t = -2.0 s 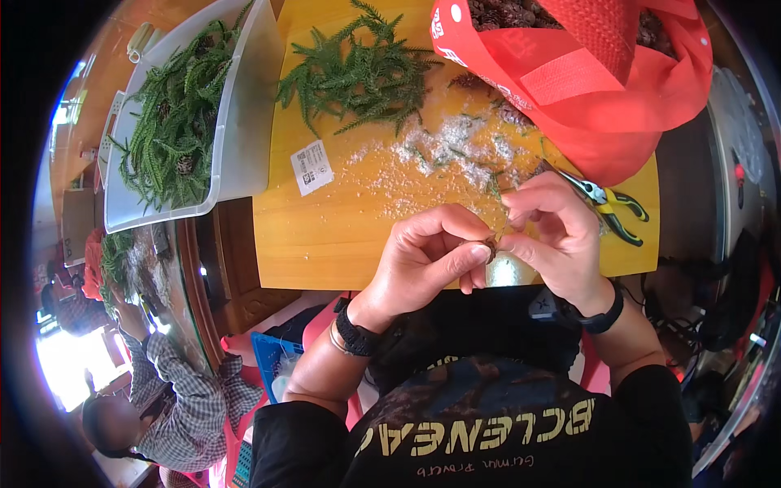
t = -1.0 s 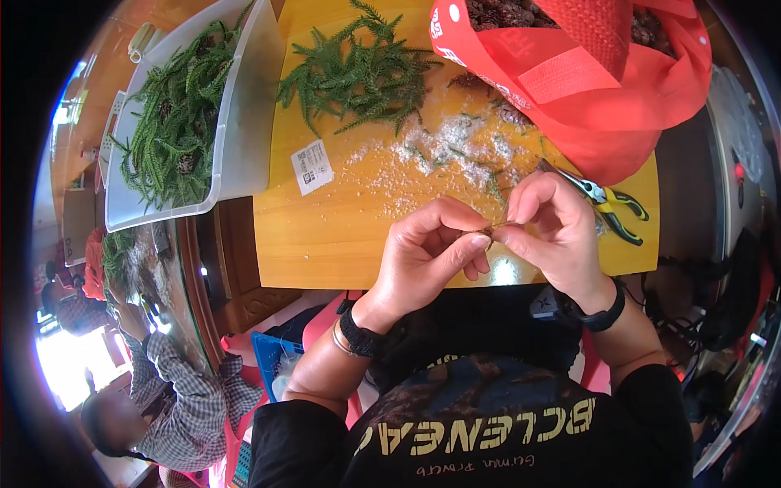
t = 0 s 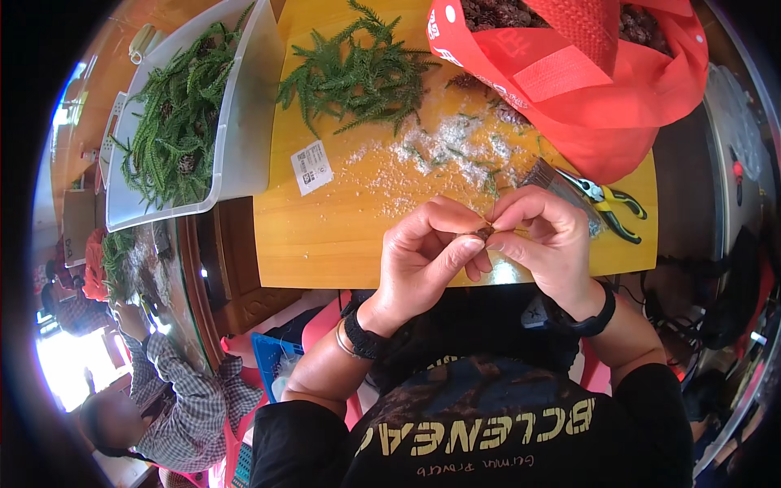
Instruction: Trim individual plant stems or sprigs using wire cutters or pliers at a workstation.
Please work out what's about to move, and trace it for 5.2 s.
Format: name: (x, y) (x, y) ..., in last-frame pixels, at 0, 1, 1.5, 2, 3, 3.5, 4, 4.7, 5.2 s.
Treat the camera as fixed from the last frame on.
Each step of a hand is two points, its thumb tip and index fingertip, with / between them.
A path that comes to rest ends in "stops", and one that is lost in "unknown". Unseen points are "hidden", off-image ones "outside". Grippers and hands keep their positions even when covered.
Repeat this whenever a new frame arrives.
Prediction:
small brown pine cone with wire: (483, 234) (474, 234) (465, 243) (473, 237) (473, 219) (484, 235) (467, 222) stops
yellow and black pliers: (600, 196) (600, 196) (600, 196) (600, 196) (600, 196) (602, 199) (619, 228) (562, 240) (563, 241)
right hand: (493, 242)/(500, 231) (491, 235)/(498, 230) (487, 239)/(492, 237) (493, 229)/(501, 231) (539, 223)/(531, 185) (617, 228)/(624, 202) (635, 262)/(642, 259) (574, 276)/(590, 262) (572, 271)/(593, 262)

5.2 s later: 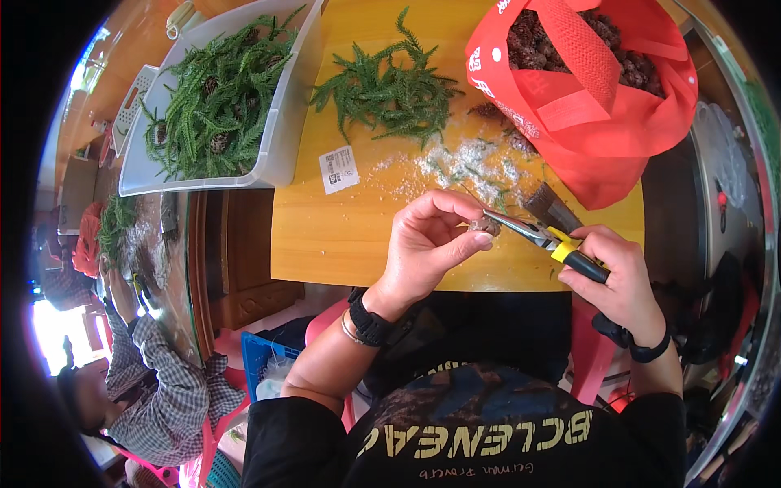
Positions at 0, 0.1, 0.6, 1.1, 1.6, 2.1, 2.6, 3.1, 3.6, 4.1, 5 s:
small brown pine cone with wire: (484, 227) (484, 228) (483, 237) (478, 223) (477, 226) (478, 219) (478, 224) (480, 219) (483, 221) (496, 225) (517, 222)
yellow and black pliers: (563, 246) (561, 247) (553, 252) (550, 246) (549, 248) (547, 246) (550, 247) (587, 217) stops
left hand: (482, 240)/(471, 215) (481, 240)/(470, 215) (471, 236)/(465, 222) (486, 240)/(470, 206) (463, 218)/(470, 211) (473, 222)/(474, 205) (464, 216)/(477, 210) (466, 218)/(480, 201) (480, 234)/(479, 204) (503, 241)/(493, 217) (397, 89)/(396, 78)
right hand: (568, 276)/(587, 268) (566, 277)/(587, 268) (555, 280)/(577, 273) (554, 272)/(576, 269) (550, 270)/(572, 266) (551, 272)/(572, 264) (558, 281)/(568, 273) (597, 250)/(609, 238) (506, 231)/(506, 200) (504, 227)/(502, 216) (517, 199)/(505, 199)

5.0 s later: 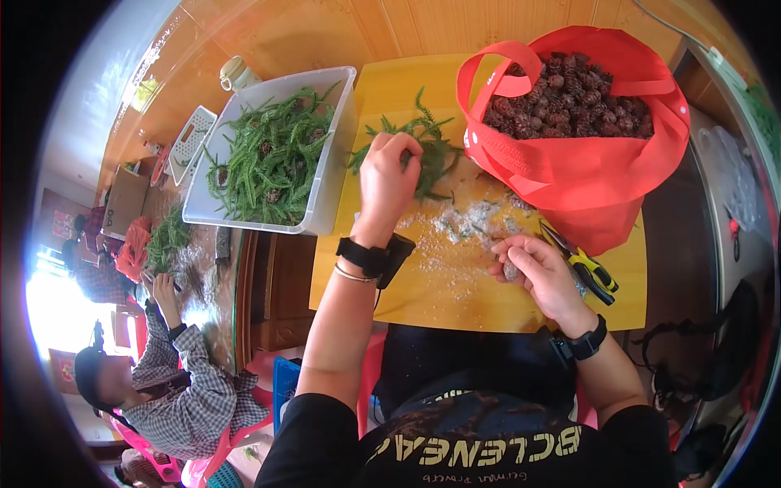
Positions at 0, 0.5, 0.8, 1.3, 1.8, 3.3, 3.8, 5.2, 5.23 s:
small brown pine cone with wire: (511, 271) (523, 267) (517, 275) (526, 264) (521, 271) (520, 274) (500, 277) (491, 272) (491, 272)
green fir sprig: (412, 165) (478, 252) (472, 267) (485, 261) (481, 273) (468, 256) (469, 254) (478, 266) (478, 266)
left hand: (416, 160)/(414, 151) (467, 261)/(468, 236) (469, 270)/(461, 251) (475, 242)/(487, 230) (472, 263)/(479, 242) (462, 251)/(454, 244) (458, 250)/(457, 237) (481, 274)/(478, 263) (482, 274)/(478, 264)
right hand: (511, 251)/(502, 252) (496, 276)/(512, 266) (490, 285)/(508, 276) (501, 272)/(519, 265) (496, 282)/(508, 268) (517, 282)/(500, 248) (490, 282)/(491, 264) (491, 286)/(505, 260) (491, 286)/(505, 260)

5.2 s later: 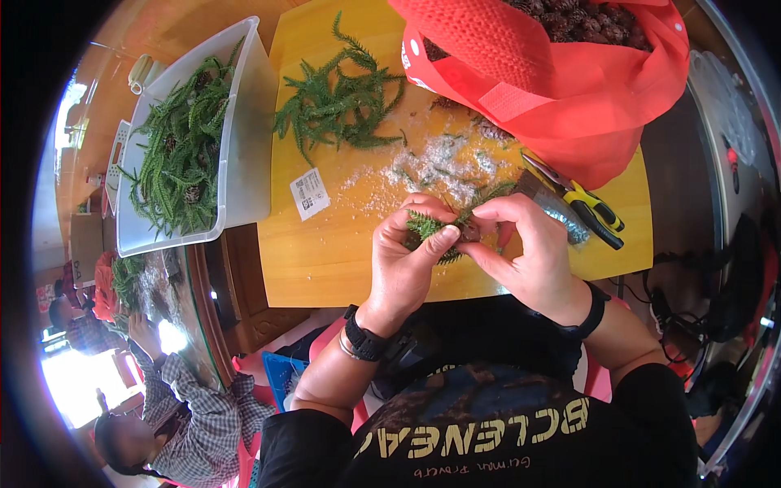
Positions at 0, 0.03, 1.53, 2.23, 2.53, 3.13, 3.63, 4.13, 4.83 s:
small brown pine cone with wire: (467, 231) (467, 230) (475, 246) hidden hidden hidden hidden (457, 277) (446, 296)
yellow and black pliers: (577, 196) (577, 196) (577, 196) (577, 196) (577, 196) (577, 196) (577, 196) (581, 192) (593, 249)
green fir sprig: (449, 224) (449, 224) (468, 244) (472, 244) (475, 252) (466, 234) (453, 230) (480, 291) (466, 312)
left hand: (455, 234)/(448, 221) (456, 234)/(449, 222) (474, 249)/(471, 234) (482, 247)/(474, 233) (476, 245)/(473, 230) (462, 233)/(454, 218) (454, 224)/(447, 210) (451, 260)/(449, 247) (435, 280)/(438, 262)
right hand: (471, 246)/(484, 213) (470, 246)/(484, 214) (488, 241)/(485, 221) (492, 236)/(501, 230) (492, 243)/(496, 233) (485, 238)/(477, 221) (497, 248)/(477, 214) (599, 235)/(607, 201) (616, 295)/(616, 280)

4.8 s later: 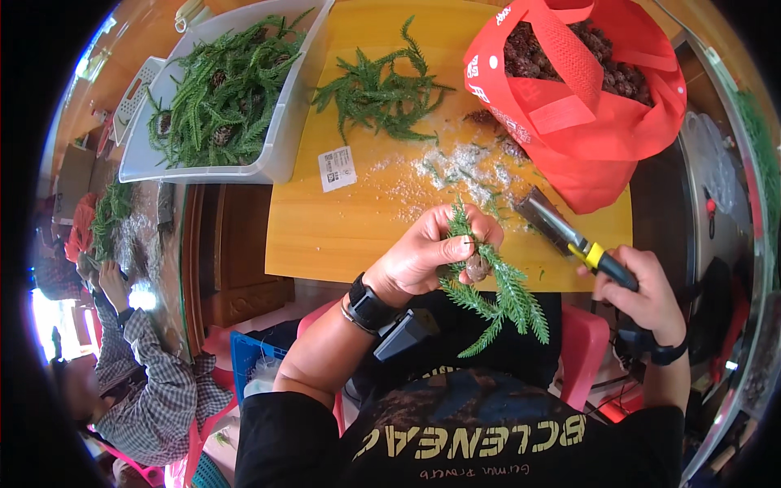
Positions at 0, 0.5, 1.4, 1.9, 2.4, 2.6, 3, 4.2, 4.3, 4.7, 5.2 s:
small brown pine cone with wire: (476, 267) (473, 278) (486, 257) (481, 223) (476, 228) (474, 230) (468, 235) (479, 247) (481, 240) (472, 223) (478, 263)
yellow and black pliers: (589, 254) (560, 261) (570, 251) (561, 242) (535, 256) (548, 260) (585, 241) (561, 252) (561, 249) (571, 224) (545, 183)
green fir sprig: (492, 283) (485, 295) (499, 266) (481, 223) (460, 211) (462, 213) (483, 243) (496, 255) (496, 244) (485, 228) (492, 275)
left hand: (473, 247)/(468, 239) (468, 252)/(469, 247) (487, 238)/(486, 234) (481, 214)/(476, 200) (466, 213)/(467, 196) (466, 208)/(464, 195) (462, 215)/(464, 203) (484, 230)/(484, 216) (487, 225)/(484, 212) (475, 211)/(470, 199) (486, 241)/(484, 237)
right hand: (607, 292)/(607, 282) (577, 315)/(592, 285) (578, 293)/(604, 277) (576, 284)/(597, 274) (555, 307)/(570, 306) (572, 311)/(575, 308) (602, 293)/(594, 265) (563, 296)/(594, 285) (565, 294)/(594, 283) (590, 269)/(580, 249) (541, 250)/(541, 210)

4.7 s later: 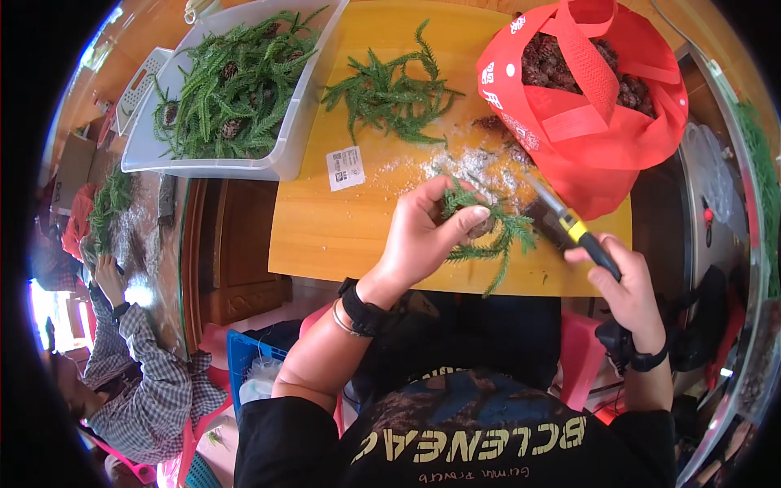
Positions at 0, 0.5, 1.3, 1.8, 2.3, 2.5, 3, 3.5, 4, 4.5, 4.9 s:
small brown pine cone with wire: (480, 226) (487, 264) (492, 276) (496, 282) (498, 286) (502, 288) (499, 286) (504, 285) (507, 285) stops
yellow and black pliers: (575, 228) (553, 190) stops
green fir sprig: (492, 231) (500, 276) (498, 249) (507, 294) (507, 294) (511, 298) (508, 297) (513, 294) (511, 278) (519, 294) (517, 300)
left hand: (483, 213)/(478, 201) (495, 243)/(491, 240) (505, 253)/(498, 237) (510, 265)/(507, 257) (513, 266)/(511, 262) (515, 270)/(514, 267) (513, 264)/(513, 260) (514, 274)/(509, 261) (515, 279)/(517, 262) (519, 279)/(516, 266) (522, 272)/(516, 264)
right hand: (592, 272)/(582, 253) (547, 253)/(548, 214) (523, 250)/(528, 236) (538, 260)/(539, 251) (539, 267)/(545, 251) (544, 269)/(551, 263) (548, 260)/(547, 255) (546, 268)/(552, 247) (551, 281)/(561, 266) (549, 273)/(566, 261) (554, 270)/(560, 247)

